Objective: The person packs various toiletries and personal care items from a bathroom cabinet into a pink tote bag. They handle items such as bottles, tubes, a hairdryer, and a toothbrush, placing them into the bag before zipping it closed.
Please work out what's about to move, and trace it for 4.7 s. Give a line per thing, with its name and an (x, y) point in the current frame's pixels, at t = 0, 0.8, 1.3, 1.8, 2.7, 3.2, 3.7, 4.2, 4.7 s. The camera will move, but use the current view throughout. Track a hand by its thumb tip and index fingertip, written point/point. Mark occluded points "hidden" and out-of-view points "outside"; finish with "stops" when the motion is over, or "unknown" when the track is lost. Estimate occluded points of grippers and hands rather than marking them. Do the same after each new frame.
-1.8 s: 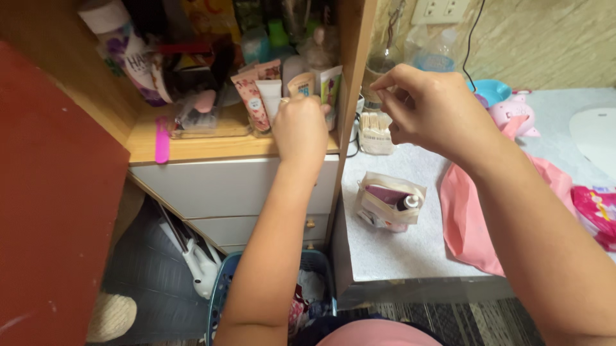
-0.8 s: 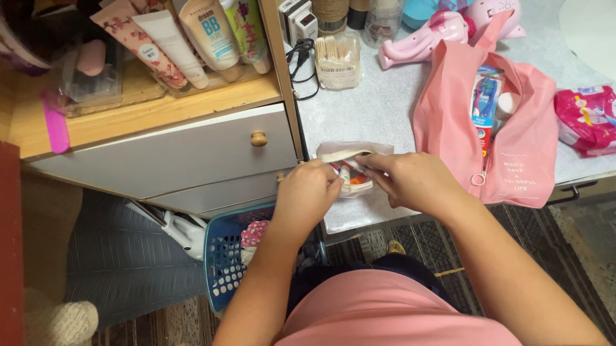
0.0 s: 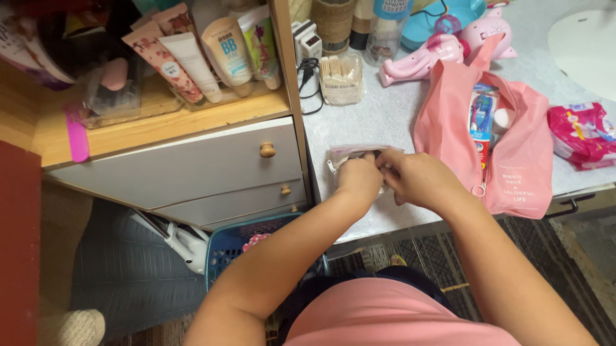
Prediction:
clear zip pouch with cream zipper: (358, 161) (345, 171) (345, 171) (345, 171) (352, 166) (350, 168) (353, 160) (342, 171) (342, 171)
small orange, white and blue tube: hidden (346, 143) (209, 58) (215, 58) (225, 74) stops
small white tube with green cap: hidden hidden hidden hidden hidden hidden hidden (288, 121) (187, 59)
left hand: (369, 184)/(367, 176) (342, 134)/(339, 125) (182, 71)/(157, 68) (191, 71)/(179, 69) (339, 154)/(334, 145) (338, 168)/(338, 145) (333, 150)/(332, 136) (274, 138)/(285, 124) (208, 120)/(198, 100)
right hand: (383, 175)/(380, 169) (348, 149)/(337, 126) (205, 46)/(207, 29) (203, 30)/(208, 21) (355, 142)/(348, 133) (346, 164)/(340, 145) (364, 144)/(365, 135) (294, 119)/(281, 100) (181, 38)/(173, 18)

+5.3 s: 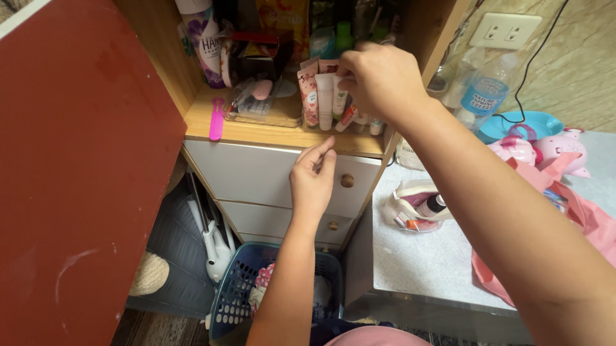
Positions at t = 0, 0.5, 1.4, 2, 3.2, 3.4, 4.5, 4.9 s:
clear zip pouch with cream zipper: (417, 208) (417, 208) (430, 203) (426, 205) (426, 211) (430, 210) (419, 203) (419, 203)
small orange, white and blue tube: (347, 116) (347, 116) (347, 116) (347, 116) (347, 116) (347, 116) (354, 96) (349, 101)
small white tube with green cap: (340, 98) (339, 113) stops
red-orange lip balm sticks: (416, 225) (416, 225) (416, 225) hidden (435, 226) (435, 224) (376, 103) (364, 101)
left hand: (332, 153)/(331, 139) (357, 153)/(354, 145) (406, 196)/(406, 187) (419, 220)/(418, 215) (411, 223)/(409, 219) (422, 222)/(418, 218) (358, 101)/(354, 98) (352, 105)/(350, 98)
right hand: (344, 86)/(346, 75) (345, 99)/(339, 93) (440, 180)/(429, 169) (446, 239)/(437, 227) (447, 226)/(446, 215) (453, 227)/(448, 216) (381, 105)/(384, 95) (372, 93)/(377, 85)

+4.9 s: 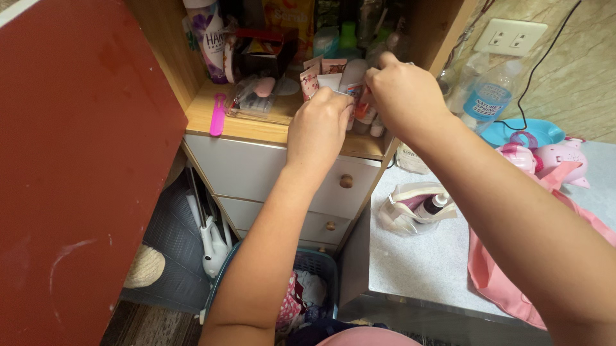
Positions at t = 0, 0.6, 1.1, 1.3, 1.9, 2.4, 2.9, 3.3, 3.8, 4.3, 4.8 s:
clear zip pouch with cream zipper: (414, 209) (414, 209) (414, 209) (414, 209) (414, 209) (414, 209) (420, 224) (417, 219) (428, 222) (425, 221) (427, 217)
small orange, white and blue tube: (350, 104) (350, 104) (358, 93) (357, 95) (354, 101) (352, 106) stops
red-orange lip balm sticks: (365, 104) (361, 109) (358, 121) stops
left hand: (351, 107)/(350, 101) (347, 107)/(348, 99) (365, 105)/(363, 100) (376, 102)/(377, 98) (373, 111)/(377, 108) (417, 189)/(421, 183) (406, 227)/(415, 204) (404, 214)/(411, 205) (420, 225)/(418, 209) (404, 243)/(407, 206) (403, 233)/(401, 209)
right hand: (373, 96)/(378, 89) (375, 95)/(369, 90) (408, 93)/(400, 81) (420, 118)/(417, 104) (440, 147)/(434, 137) (463, 211)/(457, 196) (447, 250)/(443, 238) (447, 239)/(446, 229) (464, 247)/(451, 227) (433, 252)/(427, 234) (425, 235)/(424, 226)

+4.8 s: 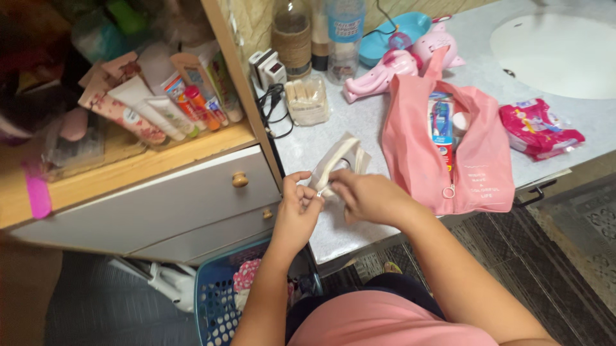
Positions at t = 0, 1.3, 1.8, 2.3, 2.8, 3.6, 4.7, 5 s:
clear zip pouch with cream zipper: (339, 166) (333, 162) (328, 181) (349, 157) stops
blue-grey oblong case: hidden hidden hidden hidden hidden (479, 146) (386, 153) (325, 173)
pink zip tote bag: (449, 144) (449, 144) (449, 144) (456, 151) (457, 153) (445, 153) (434, 137) (434, 137)
left hand: (319, 199)/(308, 176) (314, 196)/(310, 187) (311, 211)/(306, 206) (337, 187)/(315, 155) (453, 158)/(461, 131) (470, 159)/(472, 142) (367, 152)/(342, 132) (311, 199)/(282, 175)
right hand: (337, 192)/(335, 181) (313, 191)/(319, 186) (350, 144)/(357, 144) (446, 118)/(442, 108) (462, 132)/(465, 127) (491, 147)/(481, 135) (397, 166)/(392, 140) (333, 183)/(332, 138)

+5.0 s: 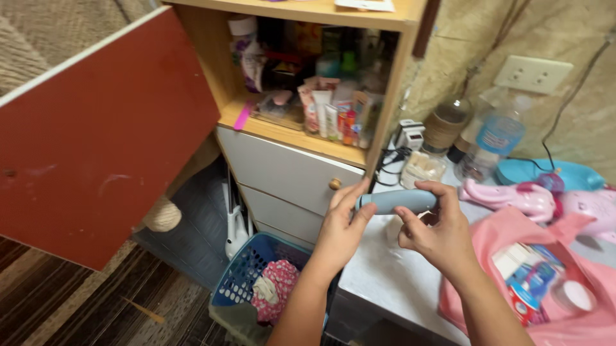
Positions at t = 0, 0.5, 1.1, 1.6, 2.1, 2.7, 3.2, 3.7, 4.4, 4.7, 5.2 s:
blue-grey oblong case: (397, 202) (354, 188) (268, 125) (237, 119) (309, 72) hidden hidden (264, 98) (422, 246) (422, 254) (422, 254)
pink zip tote bag: (529, 284) (529, 284) (529, 284) (529, 284) (529, 284) (529, 284) (529, 284) (529, 284) (529, 291) (527, 296) (530, 300)
blue toothbrush and toothpaste pack: (534, 280) (534, 280) (534, 280) (534, 280) (534, 280) (534, 280) (534, 280) (534, 280) (534, 280) (542, 274) (591, 304)
left hand: (374, 207)/(368, 182) (340, 196)/(335, 174) (262, 127)/(249, 116) (234, 118)/(214, 110) (299, 72)/(284, 60) (338, 36)/(341, 22) (336, 39)/(339, 24) (255, 99)/(240, 86) (439, 246)/(442, 226) (497, 271)/(504, 263) (519, 276)/(489, 242)
right hand: (397, 213)/(419, 186) (348, 202)/(358, 153) (367, 195)/(375, 170) (371, 193)/(377, 173) (383, 199)/(388, 180) (336, 162)/(332, 143) (329, 126)/(323, 110) (426, 176)/(422, 166) (577, 270)/(571, 261) (531, 265)/(525, 257) (548, 304)/(541, 297)

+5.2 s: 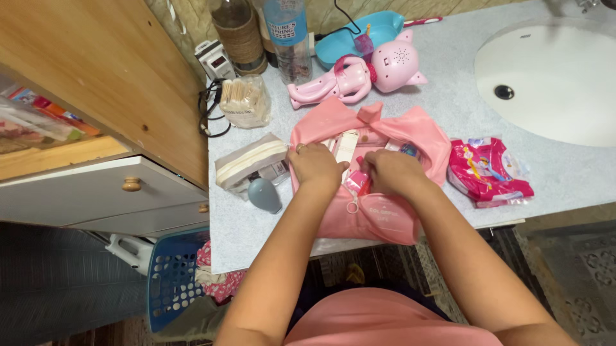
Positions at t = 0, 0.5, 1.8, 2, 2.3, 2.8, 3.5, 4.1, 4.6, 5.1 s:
long white dental kit box: (346, 149) (344, 152) (219, 199) (168, 218) (106, 243) (25, 262) outside outside outside hidden
left hand: (347, 164)/(315, 146) (339, 154)/(323, 139) (212, 255)/(203, 219) (166, 276)/(159, 239) (101, 301)/(98, 267) (10, 325)/outside outside outside outside (14, 104)/(26, 96)
right hand: (374, 175)/(370, 171) (348, 167)/(357, 134) (237, 157)/(217, 132) (165, 171)/(143, 149) (80, 190)/(79, 180) outside outside outside (9, 242)/outside (56, 221)/(23, 187)

